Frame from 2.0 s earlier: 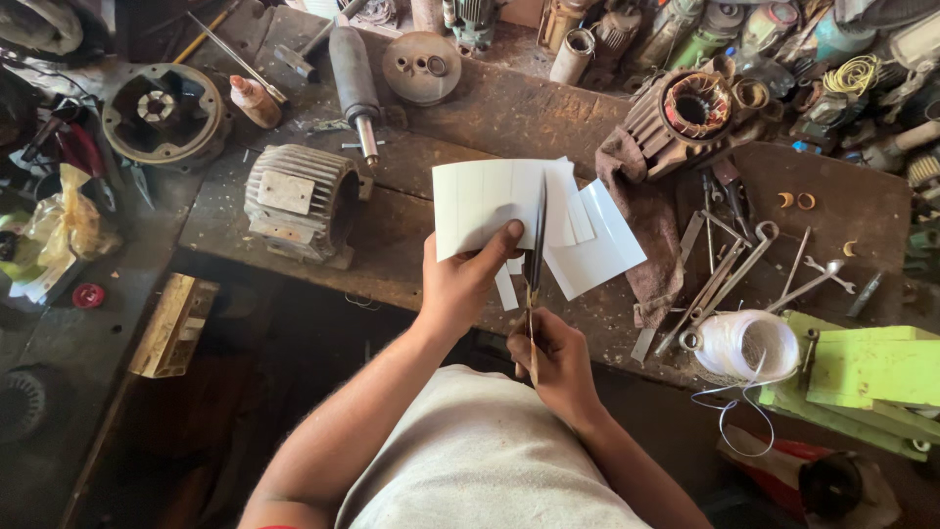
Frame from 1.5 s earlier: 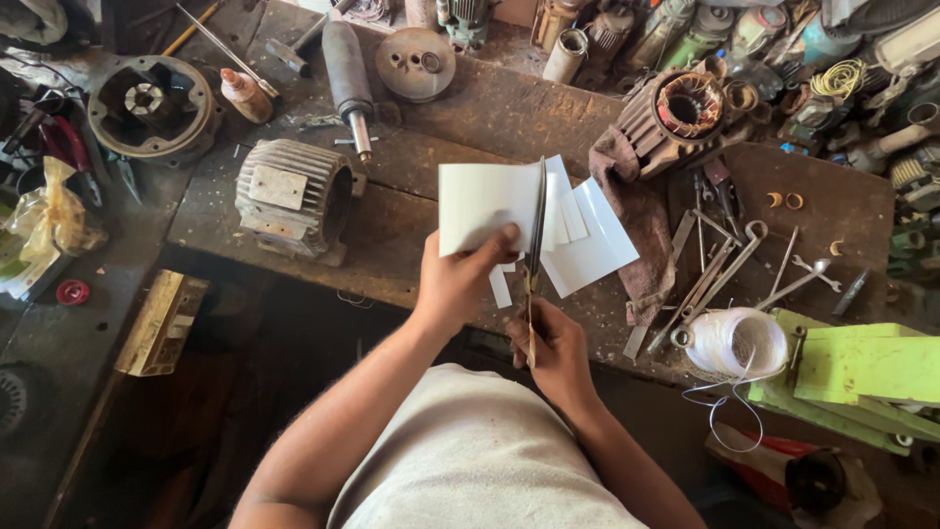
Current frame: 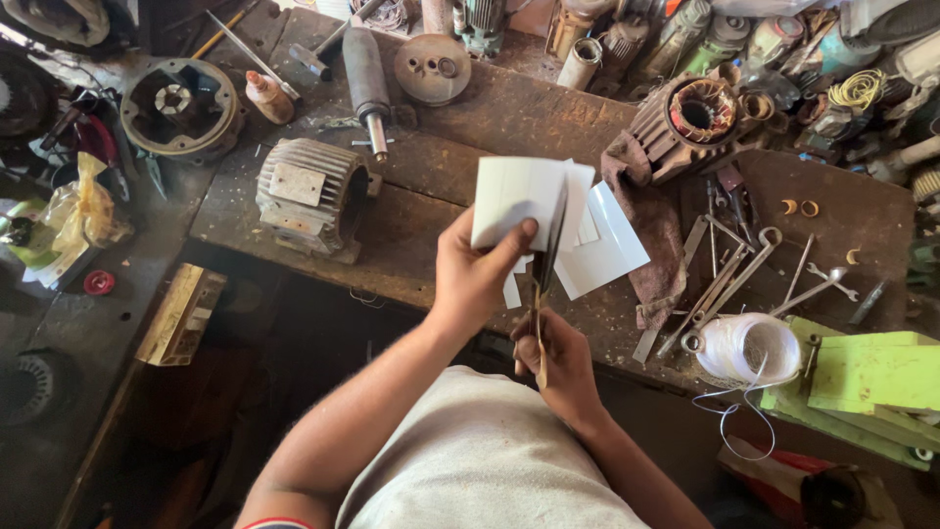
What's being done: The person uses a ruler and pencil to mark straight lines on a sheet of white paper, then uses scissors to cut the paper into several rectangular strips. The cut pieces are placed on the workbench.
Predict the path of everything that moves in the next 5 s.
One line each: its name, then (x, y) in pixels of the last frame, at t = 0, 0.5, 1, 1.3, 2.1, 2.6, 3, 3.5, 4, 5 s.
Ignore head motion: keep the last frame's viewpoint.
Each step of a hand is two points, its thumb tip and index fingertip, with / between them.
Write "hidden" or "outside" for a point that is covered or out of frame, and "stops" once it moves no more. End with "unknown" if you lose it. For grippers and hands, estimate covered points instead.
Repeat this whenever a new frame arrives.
brass-handled scissors: (540, 287) (543, 277) (549, 271) (521, 296) (531, 289) (534, 282) (543, 277) (520, 294) (521, 287) (536, 278)
white paper sheet with pencil lines: (521, 203) (517, 204) (497, 191) (506, 174) (527, 200) (518, 210) (493, 189) (522, 168) (535, 171) (550, 198)
left hand: (528, 224)/(526, 212) (529, 228)/(530, 215) (488, 198)/(493, 192) (500, 195)/(493, 167) (517, 217)/(497, 161) (521, 229)/(504, 178) (487, 201)/(495, 193) (503, 195)/(495, 155) (517, 202)/(502, 160) (531, 224)/(523, 185)
right hand: (520, 339)/(516, 340) (520, 330)/(522, 339) (530, 318)/(523, 331) (513, 351)/(506, 351) (513, 341)/(513, 348) (514, 331)/(517, 340) (525, 320)/(522, 336) (510, 347)/(502, 346) (503, 347)/(504, 344) (514, 336)/(513, 340)

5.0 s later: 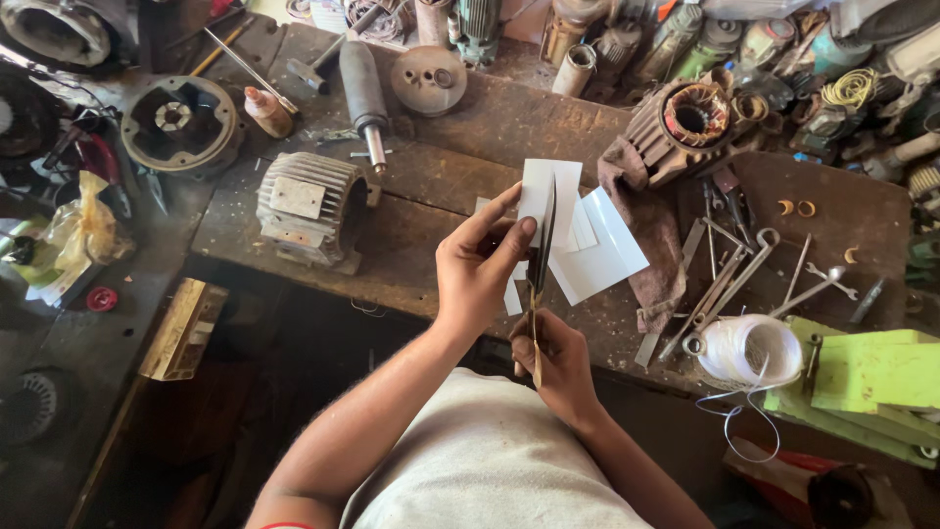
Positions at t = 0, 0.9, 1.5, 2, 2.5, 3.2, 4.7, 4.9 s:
brass-handled scissors: (536, 281) (557, 306) (599, 284) (575, 287) stops
white paper sheet with pencil lines: (548, 201) (472, 226) hidden hidden hidden hidden hidden hidden
small white paper strip: hidden hidden hidden (487, 278) (424, 293) (410, 268) (391, 294) (399, 289)
left hand: (529, 227)/(521, 189) (476, 241)/(467, 242) (538, 253)/(533, 242) (480, 289)/(478, 279) (432, 284)/(434, 274) (400, 267)/(407, 266) (391, 290)/(391, 282) (390, 281)/(390, 270)
right hand: (515, 339)/(515, 343) (544, 341)/(560, 349) (595, 316)/(609, 297) (491, 285)/(492, 271) (436, 291)/(436, 278) (418, 274)/(426, 265) (401, 292)/(407, 291) (414, 289)/(419, 287)

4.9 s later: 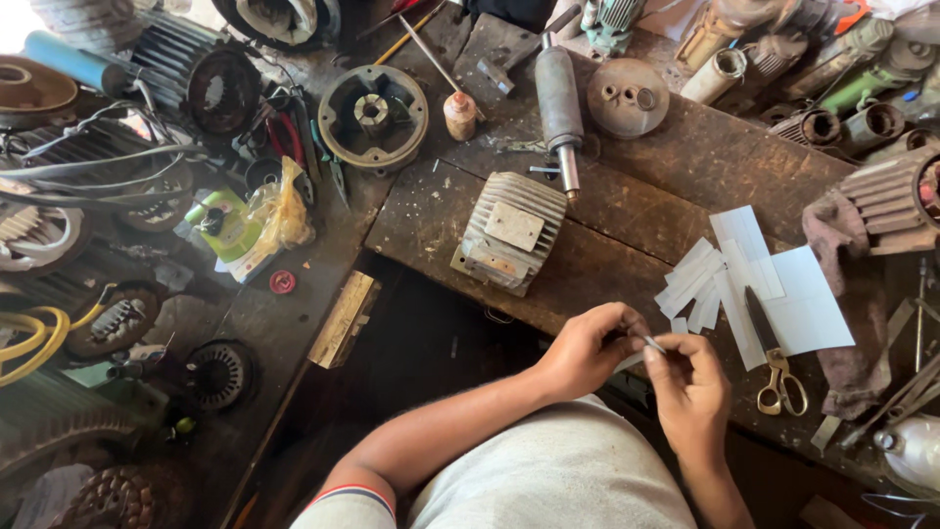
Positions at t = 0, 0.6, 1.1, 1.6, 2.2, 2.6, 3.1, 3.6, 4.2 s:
brass-handled scissors: (773, 353) (773, 353) (772, 352) (696, 334) (655, 306) (657, 299) (707, 353) (701, 342) (652, 309)
small white paper strip: (642, 350) (654, 357) (601, 291) (614, 296) (616, 296) (615, 296) (665, 342) (642, 319) (622, 297)
left hand: (641, 344)/(642, 332) (645, 364)/(653, 351) (610, 322)/(615, 312) (608, 332)/(630, 309) (610, 331)/(631, 309) (619, 333)/(631, 321) (668, 339)/(662, 322) (649, 317)/(657, 308) (610, 340)/(635, 314)
right hand: (651, 350)/(659, 348) (657, 371)/(663, 367) (769, 398)/(760, 372) (688, 341)/(703, 332) (648, 309)/(654, 309) (653, 306)/(656, 304) (673, 343)/(673, 338) (666, 340)/(674, 333) (652, 318)/(657, 314)

